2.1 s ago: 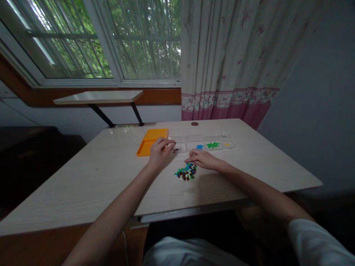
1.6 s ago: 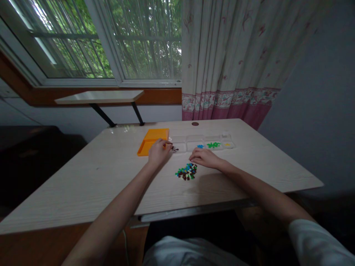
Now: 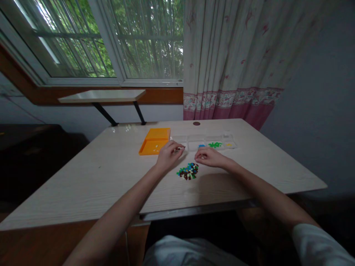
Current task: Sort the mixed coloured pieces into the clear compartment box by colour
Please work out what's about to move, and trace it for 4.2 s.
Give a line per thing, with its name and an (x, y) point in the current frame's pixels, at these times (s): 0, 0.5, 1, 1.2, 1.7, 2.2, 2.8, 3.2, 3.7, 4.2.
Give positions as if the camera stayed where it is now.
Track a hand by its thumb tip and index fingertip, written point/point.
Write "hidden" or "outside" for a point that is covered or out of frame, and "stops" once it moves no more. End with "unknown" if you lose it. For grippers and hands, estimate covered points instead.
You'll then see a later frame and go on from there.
small brown piece: (184, 147) (181, 144) (176, 148) hidden hidden hidden hidden hidden hidden hidden
small brown piece: hidden hidden (197, 165) (196, 165) (192, 157) (190, 154) (183, 144) (177, 143) hidden hidden
small brown piece: hidden hidden hidden hidden hidden hidden hidden (193, 163) (192, 156) (191, 155)
left hand: (183, 150)/(184, 149) (179, 146)/(180, 145) (173, 145)/(172, 144) (174, 146)/(175, 146) (190, 158)/(190, 157) (188, 155)/(189, 154) (181, 146)/(182, 146) (176, 145)/(176, 145) (188, 156)/(188, 155) (189, 156)/(190, 155)
right hand: (197, 160)/(196, 160) (201, 167)/(198, 165) (200, 166)/(198, 165) (199, 165)/(198, 165) (194, 158)/(193, 157) (194, 156)/(192, 155) (195, 163)/(192, 164) (195, 164)/(192, 165) (193, 155)/(193, 158) (192, 155)/(191, 158)

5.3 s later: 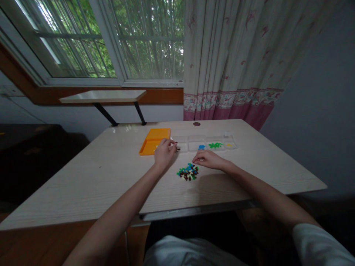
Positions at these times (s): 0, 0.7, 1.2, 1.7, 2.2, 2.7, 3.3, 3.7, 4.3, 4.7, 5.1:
small brown piece: (193, 163) (193, 157) (191, 157) (184, 147) (184, 146) (180, 143) hidden hidden hidden hidden hidden
small brown piece: hidden hidden hidden hidden (194, 163) (194, 163) (193, 158) (192, 156) (190, 153) (185, 145) (177, 142)
left hand: (176, 145)/(176, 145) (188, 158)/(189, 158) (189, 157)/(190, 157) (182, 148)/(183, 148) (181, 148)/(182, 148) (178, 145)/(178, 145) (179, 149)/(179, 148) (189, 158)/(190, 157) (187, 155)/(187, 154) (182, 148)/(183, 147) (175, 144)/(174, 144)

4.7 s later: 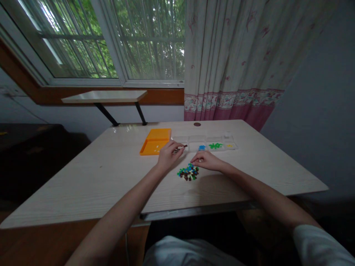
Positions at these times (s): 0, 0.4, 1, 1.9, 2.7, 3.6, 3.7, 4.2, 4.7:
small brown piece: (186, 146) (177, 142) hidden hidden hidden hidden hidden hidden hidden
small blue piece: hidden hidden (194, 165) (191, 158) (201, 146) hidden hidden hidden hidden
small blue piece: hidden hidden hidden hidden (188, 164) (190, 157) (192, 155) (192, 156) (202, 146)
left hand: (183, 149)/(183, 147) (176, 145)/(174, 144) (186, 156)/(186, 156) (190, 160)/(190, 158) (186, 164)/(189, 163) (190, 157)/(190, 157) (191, 157)/(190, 156) (191, 158)/(190, 157) (188, 163)/(191, 164)
right hand: (193, 164)/(191, 164) (193, 166)/(192, 165) (197, 164)/(193, 165) (193, 159)/(193, 158) (203, 148)/(201, 146) (200, 151)/(198, 149) (195, 155)/(194, 154) (195, 158)/(193, 157) (204, 148)/(202, 147)

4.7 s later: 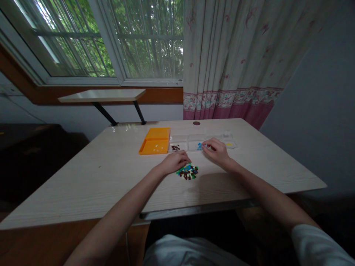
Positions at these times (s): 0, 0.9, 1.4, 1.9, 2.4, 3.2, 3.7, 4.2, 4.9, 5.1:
small green piece: (190, 165) (191, 160) (191, 156) (198, 148) (200, 146) (211, 140) hidden hidden hidden hidden
small blue piece: hidden hidden hidden hidden hidden (192, 166) (191, 157) (192, 156) (200, 144) (201, 143)
left hand: (187, 162)/(191, 163) (189, 159)/(191, 160) (190, 156)/(191, 157) (190, 165)/(192, 165) (190, 167)/(192, 168) (190, 168)/(191, 168) (190, 158)/(191, 158) (190, 157)/(190, 156) (190, 165)/(190, 165) (190, 166)/(191, 167)
right hand: (203, 146)/(202, 146) (203, 143)/(203, 143) (194, 157)/(193, 155) (201, 150)/(199, 149) (202, 149)/(200, 147) (213, 142)/(212, 141) (206, 148)/(204, 147) (193, 158)/(193, 157) (203, 146)/(201, 144) (203, 146)/(202, 144)

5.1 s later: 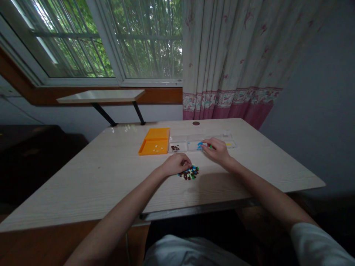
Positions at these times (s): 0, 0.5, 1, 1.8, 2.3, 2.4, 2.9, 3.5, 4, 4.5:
small blue piece: (191, 166) (192, 160) (190, 155) (198, 147) (201, 145) (204, 143) hidden hidden hidden hidden
small blue piece: hidden hidden hidden hidden hidden (186, 166) (187, 158) (190, 157) (203, 143) (203, 142)
left hand: (190, 166)/(191, 167) (191, 161)/(193, 161) (190, 157)/(189, 155) (187, 163)/(189, 163) (182, 166)/(187, 167) (183, 166)/(187, 167) (186, 159)/(187, 159) (189, 157)/(190, 157) (187, 162)/(192, 164) (189, 166)/(194, 165)
right hand: (203, 146)/(201, 144) (204, 143)/(203, 141) (193, 157)/(191, 155) (200, 149)/(199, 147) (204, 146)/(203, 144) (206, 145)/(204, 142) (202, 147)/(202, 145) (191, 158)/(191, 158) (204, 146)/(202, 143) (204, 144)/(203, 142)

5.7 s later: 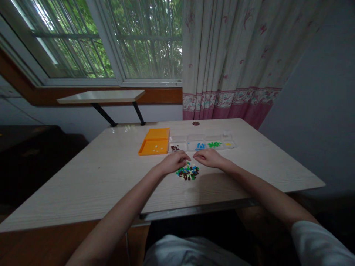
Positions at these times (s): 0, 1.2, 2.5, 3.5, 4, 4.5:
small blue piece: (190, 161) (194, 152) (196, 152) (200, 146) (202, 145) hidden
left hand: (186, 163)/(190, 161) (188, 158)/(191, 158) (184, 161)/(187, 161) (183, 162)/(183, 163) (176, 172)/(173, 172) (185, 184)/(178, 173)
right hand: (196, 158)/(194, 158) (196, 154)/(195, 152) (198, 155)/(196, 155) (202, 147)/(200, 147) (203, 145)/(203, 146) (195, 183)/(191, 166)

